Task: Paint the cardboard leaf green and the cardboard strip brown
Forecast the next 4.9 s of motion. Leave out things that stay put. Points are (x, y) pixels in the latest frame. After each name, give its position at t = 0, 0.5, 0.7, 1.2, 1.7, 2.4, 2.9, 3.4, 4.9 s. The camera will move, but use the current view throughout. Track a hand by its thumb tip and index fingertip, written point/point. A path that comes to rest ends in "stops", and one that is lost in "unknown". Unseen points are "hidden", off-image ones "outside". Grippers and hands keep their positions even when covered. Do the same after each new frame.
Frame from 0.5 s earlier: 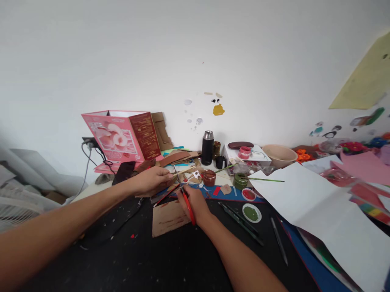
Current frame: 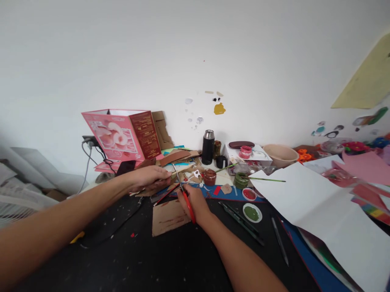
red-handled scissors: (184, 193) (183, 196) (185, 194) (185, 193) (186, 193) (184, 195) (183, 196) (182, 197) (184, 252)
thin wooden stick: (170, 174) (168, 175) (172, 173) (171, 173) (173, 174) (169, 176) (164, 178) (145, 150) (176, 194)
left hand: (176, 174)/(166, 183) (166, 177)/(163, 180) (171, 174)/(169, 180) (170, 174)/(167, 179) (170, 178)/(168, 180) (175, 178)/(168, 185) (172, 178)/(169, 185) (148, 151)/(147, 157) (171, 204)/(174, 192)
right hand: (178, 191)/(178, 196) (177, 191)/(176, 197) (179, 190)/(178, 196) (178, 190)/(178, 196) (175, 190)/(177, 195) (177, 192)/(177, 197) (176, 193)/(175, 196) (173, 194)/(175, 196) (187, 268)/(182, 236)

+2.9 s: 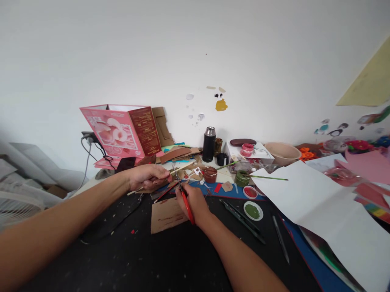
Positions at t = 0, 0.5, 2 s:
red-handled scissors: (183, 194) (183, 194) (185, 249)
thin wooden stick: (165, 175) (145, 146) (177, 191)
left hand: (173, 176)/(170, 182) (149, 148)/(148, 154) (172, 201)/(174, 189)
right hand: (177, 190)/(176, 193) (173, 192)/(176, 194) (187, 265)/(183, 233)

